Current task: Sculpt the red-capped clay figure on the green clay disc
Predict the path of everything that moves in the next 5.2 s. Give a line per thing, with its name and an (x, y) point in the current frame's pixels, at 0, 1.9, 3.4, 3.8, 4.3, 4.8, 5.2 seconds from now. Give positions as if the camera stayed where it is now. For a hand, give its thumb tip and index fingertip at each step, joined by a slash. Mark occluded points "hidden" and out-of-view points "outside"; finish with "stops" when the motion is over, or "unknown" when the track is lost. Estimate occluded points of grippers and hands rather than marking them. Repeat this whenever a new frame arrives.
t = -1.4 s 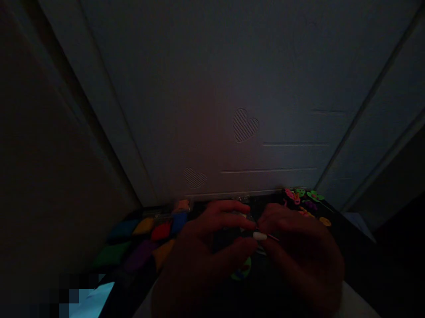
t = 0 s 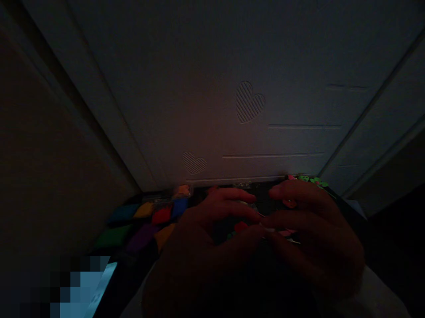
small piece of white clay: (268, 230) (265, 216) (272, 230) (273, 232) (270, 227) stops
left hand: (260, 229)/(259, 220) (266, 213)/(278, 213) (274, 231)/(276, 218) (274, 230)/(277, 218) (271, 227)/(276, 216) (266, 223)/(267, 216) (268, 225)/(266, 218)
right hand: (271, 225)/(264, 223) (268, 221)/(266, 208) (274, 232)/(267, 220) (272, 238)/(268, 219) (271, 235)/(268, 216) (270, 229)/(265, 212) (270, 225)/(265, 215)

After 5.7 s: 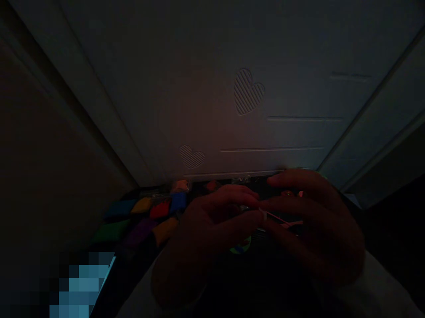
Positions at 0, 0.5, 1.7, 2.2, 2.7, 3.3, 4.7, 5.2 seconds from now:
small piece of white clay: (264, 215) (232, 203) (233, 228) hidden hidden hidden (257, 246) (255, 246)
left hand: (263, 214)/(262, 204) (236, 206)/(232, 204) (235, 229)/(231, 226) (236, 229)/(232, 226) (237, 227)/(233, 225) (236, 227)/(233, 225) (256, 247)/(256, 246) (255, 248)/(254, 246)
right hand: (269, 217)/(263, 207) (268, 228)/(263, 210) (271, 250)/(262, 240) (271, 251)/(262, 241) (271, 252)/(262, 241) (271, 252)/(262, 242) (262, 250)/(259, 243) (262, 251)/(259, 242)

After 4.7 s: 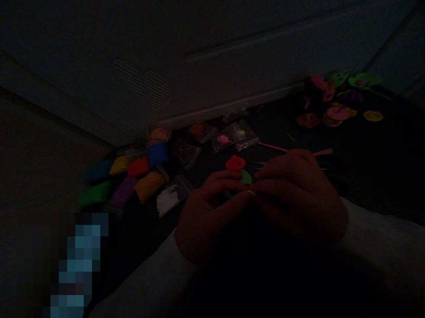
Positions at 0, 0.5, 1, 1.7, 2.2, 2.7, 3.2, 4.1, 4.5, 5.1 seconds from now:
small piece of white clay: (251, 193) (249, 193) (237, 183) (251, 191) (250, 191) (226, 174) (226, 171) (228, 172) hidden hidden
left hand: (250, 194)/(250, 193) (248, 195)/(248, 192) (237, 188)/(234, 182) (249, 196)/(247, 191) (249, 195)/(247, 191) (226, 177)/(222, 175) (228, 175)/(224, 173) (229, 174)/(225, 170) stops
right hand: (258, 197)/(254, 189) (258, 198)/(253, 188) (264, 190)/(257, 177) (262, 196)/(258, 190) (261, 197)/(257, 191) (274, 183)/(269, 173) (275, 183)/(268, 174) (274, 185)/(266, 180) (274, 186)/(265, 180) (272, 185)/(264, 176)

